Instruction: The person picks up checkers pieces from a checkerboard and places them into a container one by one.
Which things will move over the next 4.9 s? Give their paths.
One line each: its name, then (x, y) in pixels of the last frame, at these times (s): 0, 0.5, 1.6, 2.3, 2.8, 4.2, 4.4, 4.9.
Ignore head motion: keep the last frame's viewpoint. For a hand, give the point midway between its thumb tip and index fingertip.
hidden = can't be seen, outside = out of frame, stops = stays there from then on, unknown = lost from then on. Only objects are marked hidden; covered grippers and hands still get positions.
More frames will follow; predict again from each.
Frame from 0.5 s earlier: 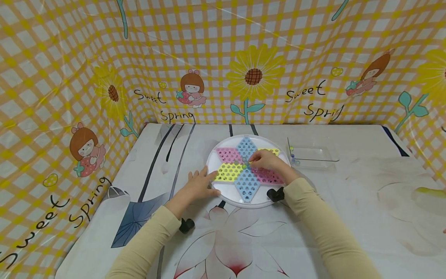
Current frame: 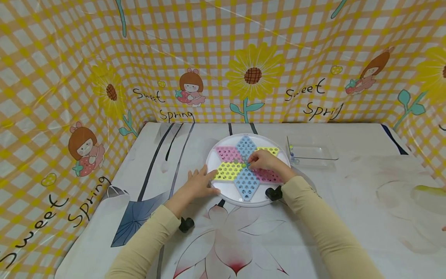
blue marble: (248, 165) (248, 165) (255, 154) (270, 148) (281, 146) (316, 143) (316, 143) (291, 150)
right hand: (260, 166) (260, 167) (266, 156) (280, 150) (291, 147) (323, 144) stops

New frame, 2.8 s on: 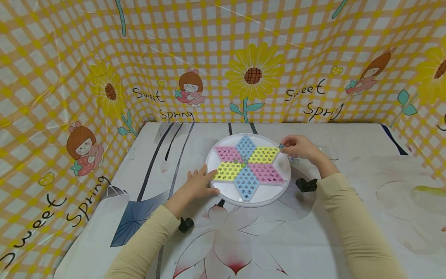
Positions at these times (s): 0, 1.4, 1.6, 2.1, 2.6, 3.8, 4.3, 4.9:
blue marble: (282, 146) (317, 143) (316, 143) (291, 150) stops
right hand: (291, 147) (323, 145) (323, 145) (323, 143) (311, 139) (277, 145) (268, 149) (258, 158)

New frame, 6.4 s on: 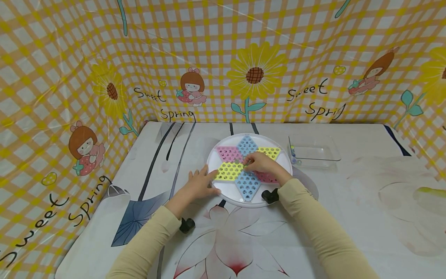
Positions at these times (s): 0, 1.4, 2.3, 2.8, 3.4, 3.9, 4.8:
yellow marble: (245, 166) (251, 158) (263, 152) (269, 150) (282, 147) (296, 146) (308, 147)
right hand: (256, 167) (262, 159) (272, 153) (278, 151) (291, 148) (304, 146) (315, 147)

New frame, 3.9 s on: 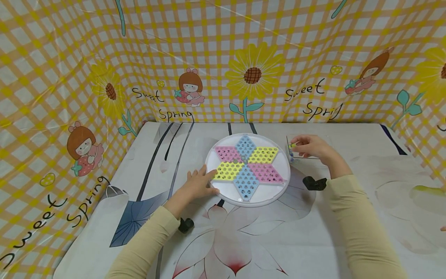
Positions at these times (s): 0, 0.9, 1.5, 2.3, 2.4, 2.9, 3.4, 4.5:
yellow marble: (293, 145) (305, 147) (308, 148) (294, 146) stops
right hand: (301, 145) (313, 146) (318, 147) (316, 146) (314, 145) (294, 145) (277, 147) (259, 157)

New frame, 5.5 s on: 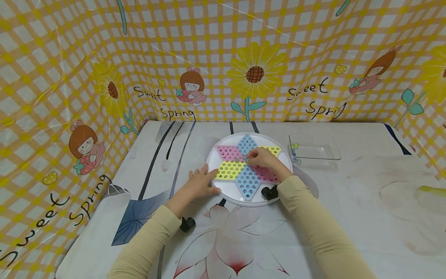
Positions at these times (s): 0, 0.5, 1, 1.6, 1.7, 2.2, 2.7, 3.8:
whitish glass marble: (247, 161) (246, 162) (250, 158) (253, 153) (254, 152) (262, 147) (273, 143) (300, 143)
right hand: (259, 161) (259, 164) (261, 159) (265, 154) (265, 152) (272, 148) (283, 144) (309, 143)

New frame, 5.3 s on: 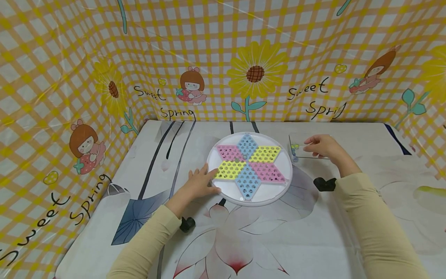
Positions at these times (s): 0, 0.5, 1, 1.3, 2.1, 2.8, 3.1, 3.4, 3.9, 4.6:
clear glass marble: (242, 160) (242, 160) (242, 160) (242, 160) (242, 160) (242, 160) (244, 159) (244, 158) (246, 158) (249, 153)
right hand: (313, 145) (296, 143) (278, 147) (270, 148) (258, 153) (255, 157) (255, 158) (256, 159) (256, 159) (260, 154)

